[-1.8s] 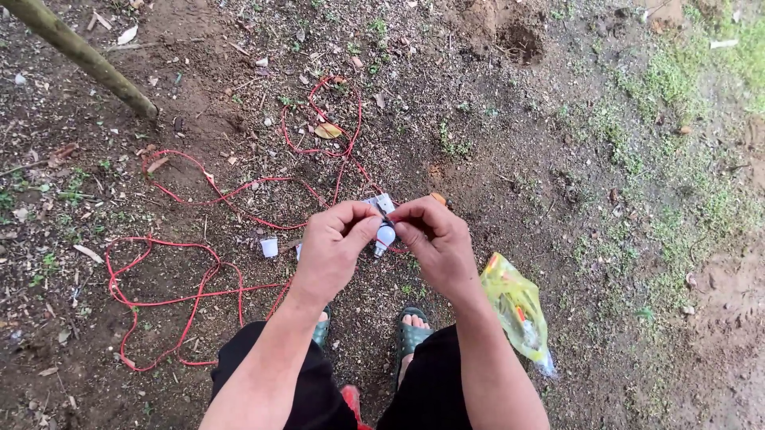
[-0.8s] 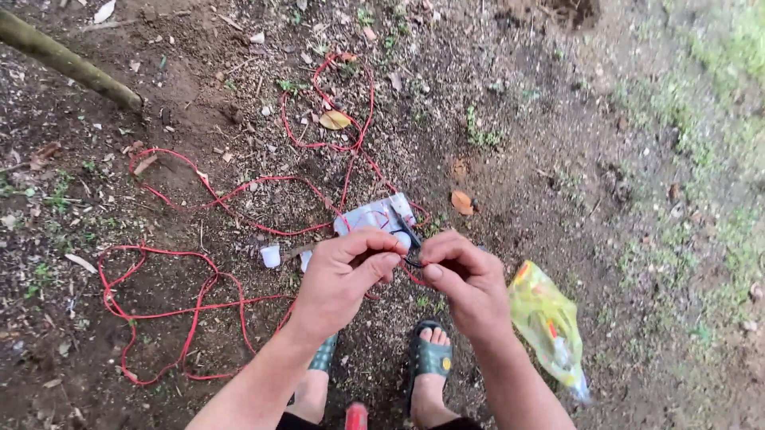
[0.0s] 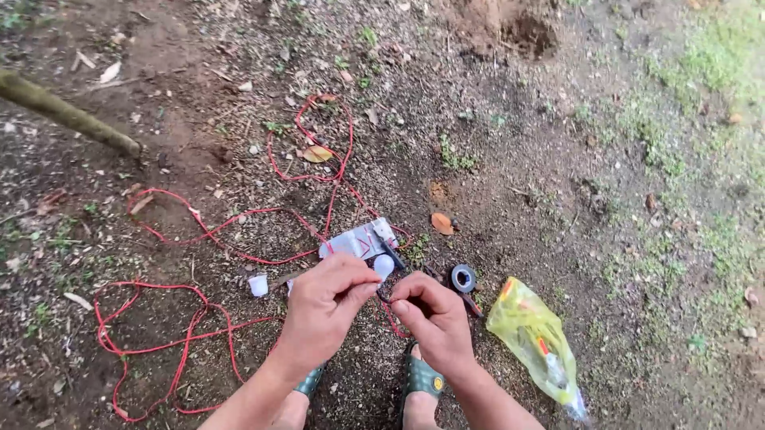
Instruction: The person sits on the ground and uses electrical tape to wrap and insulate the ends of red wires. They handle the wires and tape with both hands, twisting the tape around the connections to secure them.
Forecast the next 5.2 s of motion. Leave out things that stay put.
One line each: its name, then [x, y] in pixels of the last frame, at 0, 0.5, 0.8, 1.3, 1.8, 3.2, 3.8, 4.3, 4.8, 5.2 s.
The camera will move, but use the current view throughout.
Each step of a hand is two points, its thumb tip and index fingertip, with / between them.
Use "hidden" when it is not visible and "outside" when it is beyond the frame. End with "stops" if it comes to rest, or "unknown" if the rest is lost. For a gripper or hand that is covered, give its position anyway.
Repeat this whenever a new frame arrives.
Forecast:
long red wire: [385, 300] [387, 297] [382, 296] [372, 302] [367, 308] [368, 302] [367, 303] [369, 296] [370, 290] [368, 298]
left hand: [377, 285]/[382, 280] [383, 295]/[389, 291] [378, 295]/[383, 290] [371, 294]/[370, 299] [369, 305]/[371, 313] [361, 296]/[357, 302] [364, 304]/[361, 308] [359, 287]/[367, 296] [367, 294]/[365, 293] [364, 294]/[367, 303]
right hand: [395, 302]/[394, 304] [391, 299]/[388, 303] [389, 298]/[384, 301] [374, 305]/[374, 310] [383, 306]/[367, 298] [377, 301]/[376, 300] [370, 305]/[372, 300] [375, 301]/[375, 296] [378, 290]/[376, 291] [376, 300]/[374, 297]

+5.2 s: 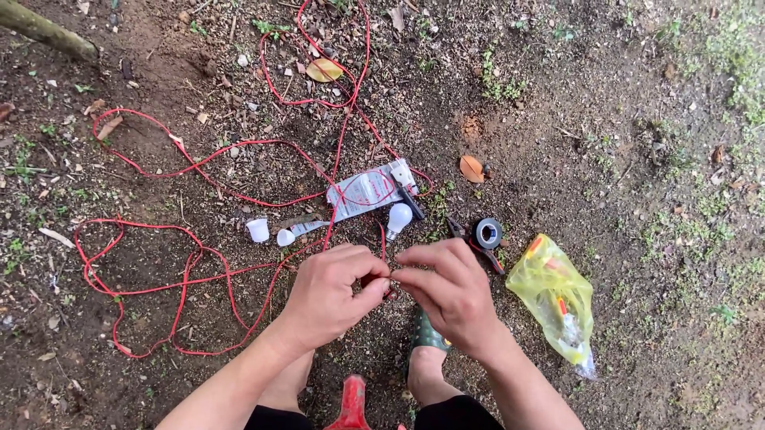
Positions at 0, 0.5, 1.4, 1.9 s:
right hand: [400, 282]/[396, 277] [402, 270]/[409, 269] [390, 264]/[395, 264] [398, 279]/[399, 273]

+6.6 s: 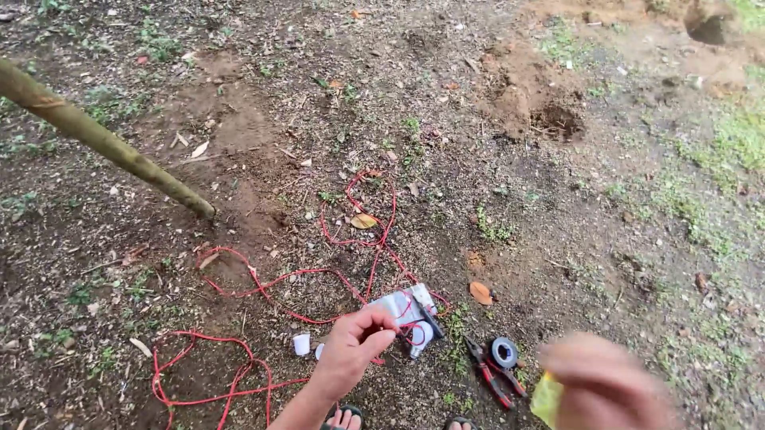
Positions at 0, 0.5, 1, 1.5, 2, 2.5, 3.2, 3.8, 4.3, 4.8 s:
long red wire: [398, 331] [401, 328] [404, 333] [400, 339] [400, 346] [401, 352] [400, 358] [387, 377] [390, 357] [400, 328]
black electrical tape roll: [504, 352] [504, 352] [504, 352] [504, 352] [504, 352] [504, 352] [504, 352] [504, 352] [498, 345] [491, 305]
left hand: [394, 334]/[398, 334] [398, 334]/[400, 340] [400, 338]/[410, 338] [399, 346]/[405, 344] [397, 351]/[402, 355] [399, 359]/[398, 362] [401, 361]/[397, 364] [381, 378]/[381, 382] [384, 356]/[382, 356] [391, 330]/[397, 330]
right hand: [519, 367]/[505, 352] [405, 333]/[402, 322] [402, 335]/[406, 327] [409, 328]/[405, 335] [401, 346]/[404, 341] [407, 347]/[405, 343] [403, 360]/[404, 355] [401, 366]/[399, 356] [490, 364]/[495, 346] [480, 323]/[493, 305]

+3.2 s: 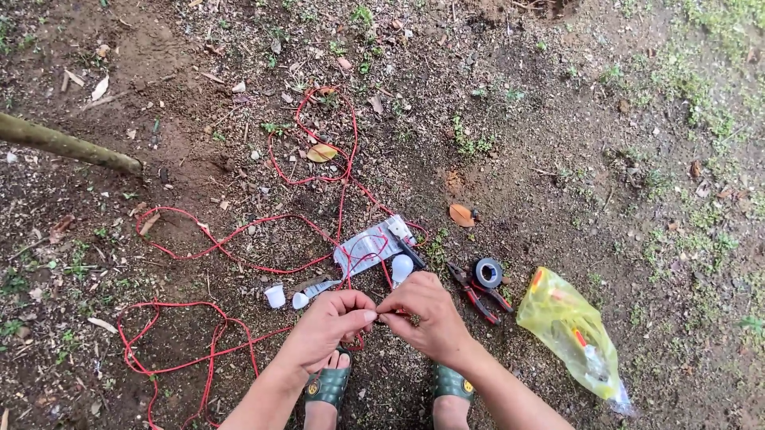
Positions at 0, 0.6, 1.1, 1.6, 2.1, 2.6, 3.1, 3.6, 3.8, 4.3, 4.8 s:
long red wire: [377, 314] [368, 328] [368, 310] [373, 283] [359, 279] [354, 291] [371, 329] [382, 363] [391, 368] [385, 385] [381, 401]
black electrical tape roll: [488, 272] [488, 272] [485, 268] [476, 237] [433, 255] [421, 282] [422, 347] [423, 407] outside [486, 378] [479, 400]
left hand: [378, 316]/[375, 319] [363, 329]/[363, 333] [361, 309]/[359, 309] [362, 288]/[369, 286] [396, 315]/[365, 255] [394, 302]/[363, 255] [400, 347]/[401, 300] [390, 393]/[408, 348] [389, 368]/[402, 364] [384, 367]/[390, 392] [382, 384]/[389, 404]
right hand: [379, 317]/[381, 312] [381, 316]/[378, 306] [478, 288]/[482, 269] [464, 258]/[478, 236] [410, 280]/[443, 276] [394, 304]/[422, 301] [408, 348]/[402, 334] [409, 392]/[409, 388] [432, 389]/[438, 393] [502, 366]/[501, 358] [487, 376]/[487, 378]

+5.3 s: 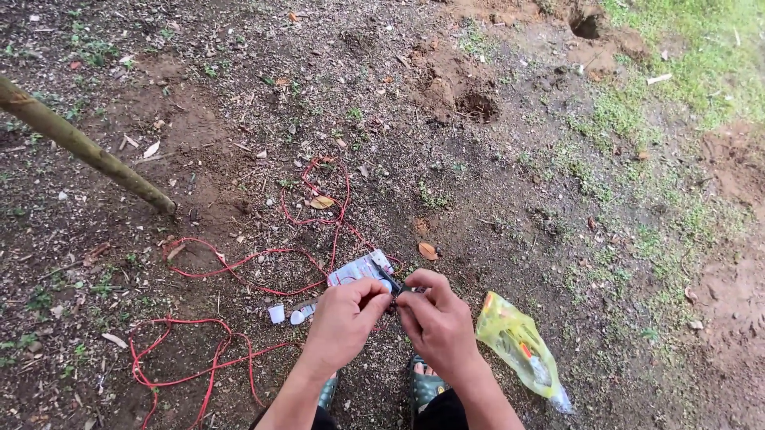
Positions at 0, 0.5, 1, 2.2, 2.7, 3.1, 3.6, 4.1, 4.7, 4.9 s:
long red wire: [392, 299] [381, 275] [394, 277] [402, 290] [435, 292] [437, 316] [434, 313] [442, 321] [394, 289] [393, 298]
black electrical tape roll: [411, 299] [412, 307] [401, 297] [413, 320] [420, 307] [425, 291] [425, 283] [430, 292] [423, 337] [417, 345]
left hand: [389, 296]/[391, 304] [373, 280]/[379, 286] [386, 272]/[394, 276] [399, 278]/[403, 285] [390, 289]/[399, 280] [428, 311]/[416, 291] [426, 301]/[413, 272] [410, 300]/[412, 265] [379, 284]/[387, 253] [383, 287]/[394, 257]
right hand: [400, 304]/[401, 298] [417, 300]/[418, 299] [407, 302]/[406, 302] [429, 332]/[428, 325] [438, 296]/[436, 293] [436, 291]/[435, 290] [439, 308]/[441, 304] [449, 288]/[448, 288] [413, 310]/[413, 311] [398, 321]/[403, 322]

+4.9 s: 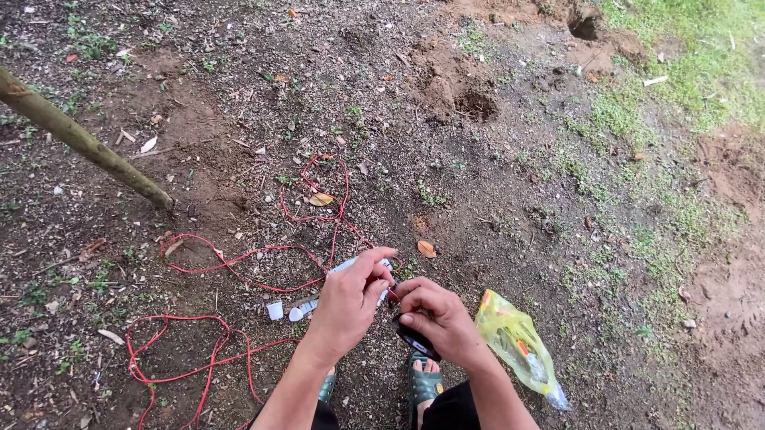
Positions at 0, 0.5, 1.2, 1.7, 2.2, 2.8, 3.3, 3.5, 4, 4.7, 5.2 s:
long red wire: [393, 293] [393, 299] [394, 277] [387, 272] [396, 276] [398, 302] [392, 287] [396, 285] [382, 268] [363, 269] [377, 281]
black electrical tape roll: [417, 339] [396, 329] [398, 318] [411, 316] [424, 300] [420, 326] [415, 318] [414, 319] [390, 322] [378, 313] [377, 320]
left hand: [383, 282]/[395, 252] [392, 302]/[404, 289] [378, 274]/[388, 267] [367, 270]/[368, 265] [372, 288]/[378, 272] [302, 316]/[302, 323] [368, 326]/[374, 293] [382, 293]/[382, 290] [367, 269]/[366, 282] [354, 285]/[363, 268] [367, 291]/[374, 284]
right hand: [398, 315]/[403, 317] [410, 316]/[411, 318] [398, 312]/[398, 315] [406, 308]/[410, 312] [421, 302]/[424, 303] [409, 324]/[417, 326] [415, 313]/[416, 314] [411, 315]/[416, 315] [390, 309]/[398, 313] stops

